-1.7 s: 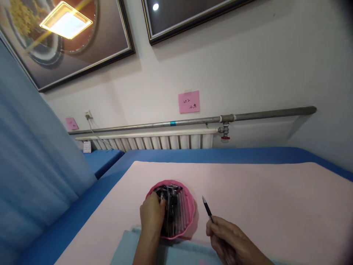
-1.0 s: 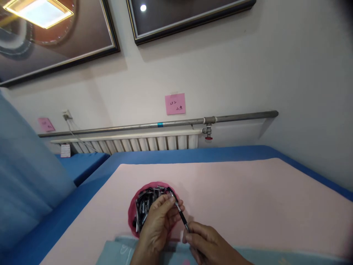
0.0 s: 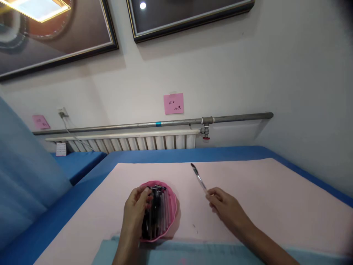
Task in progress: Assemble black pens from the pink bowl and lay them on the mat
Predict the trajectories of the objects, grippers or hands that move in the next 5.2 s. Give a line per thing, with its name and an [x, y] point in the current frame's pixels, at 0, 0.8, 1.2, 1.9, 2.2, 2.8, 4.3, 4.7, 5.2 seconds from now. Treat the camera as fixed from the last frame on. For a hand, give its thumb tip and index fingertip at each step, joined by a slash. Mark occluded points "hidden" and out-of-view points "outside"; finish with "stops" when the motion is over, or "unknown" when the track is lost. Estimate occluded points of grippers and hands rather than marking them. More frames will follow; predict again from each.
black pen with clear barrel: hidden hidden hidden [180, 218] [185, 219] [185, 220] [179, 235] stops
clear and black pen cap: [195, 169] [201, 175] stops
thin black ink refill: hidden hidden hidden hidden hidden hidden [161, 189] [165, 193] [174, 217]
left hand: [149, 187]/[148, 187] [149, 200]/[147, 205] [151, 207]/[148, 213] [182, 207]/[177, 215] [156, 206]/[155, 209] [150, 219]/[149, 223] [170, 199]/[165, 204] [176, 204]/[169, 211] [172, 202]/[167, 212]
right hand: [208, 193]/[206, 197] [203, 205]/[198, 197] [198, 213]/[191, 208] [184, 228]/[185, 231] [188, 238]/[188, 233] [188, 239]/[188, 235] [184, 253]/[188, 254] [184, 249]/[188, 251] [183, 249]/[187, 250]

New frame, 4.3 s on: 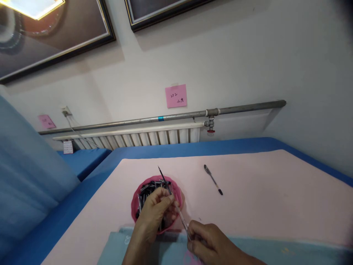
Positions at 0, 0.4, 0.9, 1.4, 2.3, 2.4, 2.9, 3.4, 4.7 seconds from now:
black pen with clear barrel: [186, 228] [187, 229] [186, 228] [195, 217] [194, 217] [194, 217] [193, 217] [213, 198] [214, 200]
thin black ink refill: [167, 184] [171, 188] [180, 212] [195, 208] [193, 208] [193, 208] [192, 208] [220, 195] [220, 196]
small black pen end plug: hidden hidden hidden hidden hidden hidden hidden [189, 204] [196, 214]
left hand: [175, 193]/[170, 199] [182, 199]/[175, 205] [178, 196]/[173, 206] [152, 190]/[151, 190] [160, 195]/[160, 197] [161, 196]/[161, 198] [159, 197]/[160, 198] [192, 207]/[191, 208] [201, 215]/[198, 218]
right hand: [192, 245]/[196, 247] [191, 241]/[195, 244] [190, 242]/[194, 243] [194, 230]/[194, 229] [194, 230]/[194, 231] [195, 230]/[194, 231] [194, 230]/[194, 231] [204, 200]/[204, 199] [204, 203]/[204, 206]

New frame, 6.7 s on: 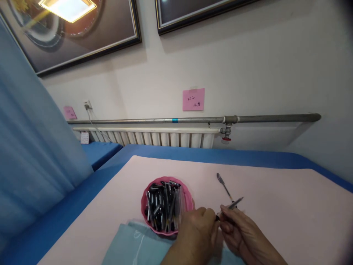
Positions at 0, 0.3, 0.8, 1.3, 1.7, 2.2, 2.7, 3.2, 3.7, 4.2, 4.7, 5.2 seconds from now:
black pen with clear barrel: [229, 208] [228, 210] [221, 216] [201, 232] [203, 232] [208, 232] [215, 221] [211, 223] [210, 225] [206, 237] stops
thin black ink refill: [233, 205] [233, 205] [224, 208] [197, 224] hidden hidden hidden hidden hidden hidden hidden hidden
small black pen end plug: [217, 218] [215, 221] [214, 236] hidden hidden hidden hidden hidden hidden hidden hidden hidden
black pen grip sleeve: hidden hidden hidden [181, 193] [191, 200] [196, 206] [207, 197] [204, 200] [202, 202] [195, 211] stops
small silver pen tip cone: hidden hidden hidden hidden hidden hidden hidden hidden hidden [173, 195] [187, 201] hidden
left hand: [213, 222]/[215, 226] [203, 208]/[202, 203] [171, 195]/[171, 199] [183, 190]/[181, 187] [193, 195]/[189, 193] [199, 200]/[197, 198] [176, 187]/[177, 191] [164, 207]/[170, 202] [164, 204]/[169, 205] [173, 195]/[176, 192] [188, 198]/[186, 195] [193, 198]/[189, 199]
right hand: [218, 203]/[221, 215] [218, 204]/[220, 213] [214, 212]/[215, 224] [201, 244]/[210, 253] [200, 241]/[212, 250] [202, 234]/[210, 245] [207, 220]/[215, 232] [207, 220]/[215, 233] [205, 223]/[212, 234] [202, 238]/[210, 247] [199, 242]/[208, 251] [199, 238]/[208, 249]

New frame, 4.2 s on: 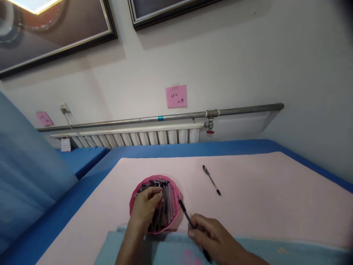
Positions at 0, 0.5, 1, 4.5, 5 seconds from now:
black pen with clear barrel: [192, 227] [190, 229] [190, 227] [190, 221] [200, 212]
small silver pen tip cone: [162, 193] [173, 197] hidden hidden hidden
left hand: [161, 193]/[164, 189] [174, 194]/[172, 191] [178, 193]/[176, 194] [184, 191]/[188, 198] unknown

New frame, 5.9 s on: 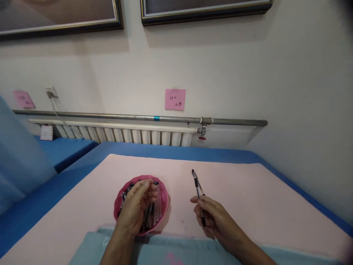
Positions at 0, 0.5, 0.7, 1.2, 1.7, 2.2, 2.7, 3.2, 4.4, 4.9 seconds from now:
black pen with clear barrel: [200, 204] [182, 221] [184, 218] [181, 220] [173, 229] [179, 224] [208, 186] [204, 185] stops
black pen grip sleeve: [196, 183] [176, 200] [179, 198] [176, 199] [166, 212] hidden hidden hidden hidden hidden
clear and black pen cap: hidden hidden hidden [141, 190] [158, 191] [172, 194] [203, 175] stops
left hand: [150, 181]/[153, 182] [123, 178]/[122, 181] [131, 185]/[131, 185] [144, 191]/[141, 195] [160, 188]/[155, 190] [176, 198]/[172, 202] [144, 192]/[145, 193] [149, 203]/[146, 209] unknown
right hand: [196, 199]/[192, 200] [180, 219]/[178, 224] [180, 218]/[178, 223] [178, 222]/[178, 228] [173, 240]/[174, 245] [176, 226]/[177, 232] [207, 186]/[206, 184] [189, 211]/[183, 211] unknown

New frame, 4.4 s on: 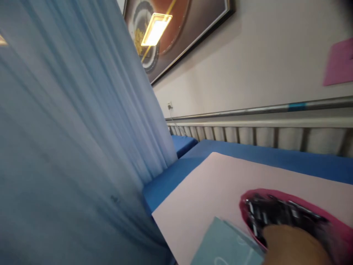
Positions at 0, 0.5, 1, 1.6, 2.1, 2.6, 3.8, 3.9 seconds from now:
thin black ink refill: hidden hidden [352, 234] [352, 233] outside outside outside outside

